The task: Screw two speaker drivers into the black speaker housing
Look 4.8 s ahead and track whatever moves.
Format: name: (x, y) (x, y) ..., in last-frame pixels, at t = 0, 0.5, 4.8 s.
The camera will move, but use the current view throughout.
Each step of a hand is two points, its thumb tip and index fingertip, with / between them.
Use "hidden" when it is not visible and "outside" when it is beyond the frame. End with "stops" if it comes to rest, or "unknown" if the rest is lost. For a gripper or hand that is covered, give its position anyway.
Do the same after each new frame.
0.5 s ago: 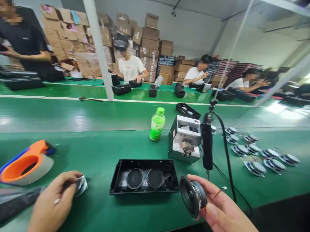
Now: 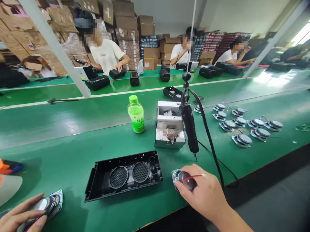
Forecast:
round speaker driver with wire: hidden (35, 207) (115, 173)
right hand: (179, 179)/(183, 177) (177, 185)/(177, 167) unknown

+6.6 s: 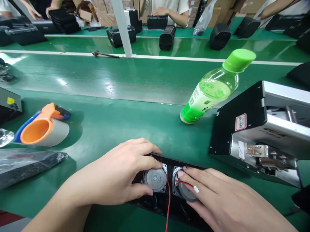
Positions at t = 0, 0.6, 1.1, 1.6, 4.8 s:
black speaker housing: (170, 188) (170, 188) (170, 188) (170, 188) (171, 177)
round speaker driver with wire: (185, 184) (187, 186) (186, 185) (186, 185) (230, 215)
left hand: (150, 187)/(164, 173) (149, 188)/(163, 173) (148, 188)/(163, 174) (150, 191)/(163, 174) (139, 188)/(134, 161)

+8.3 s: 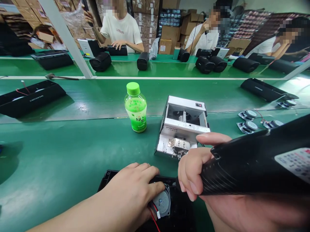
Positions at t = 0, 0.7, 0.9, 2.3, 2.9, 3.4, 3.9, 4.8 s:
black electric screwdriver: (254, 164) (228, 168) (226, 168) hidden hidden outside outside hidden

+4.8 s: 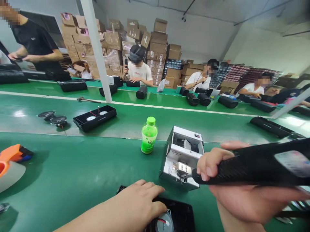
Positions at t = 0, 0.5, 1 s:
black electric screwdriver: (254, 166) (220, 148) (238, 199)
left hand: (156, 225)/(165, 214) outside/(161, 219) outside/(164, 220)
right hand: outside/(223, 148) (275, 166)/(200, 138) (256, 188)/(223, 170)

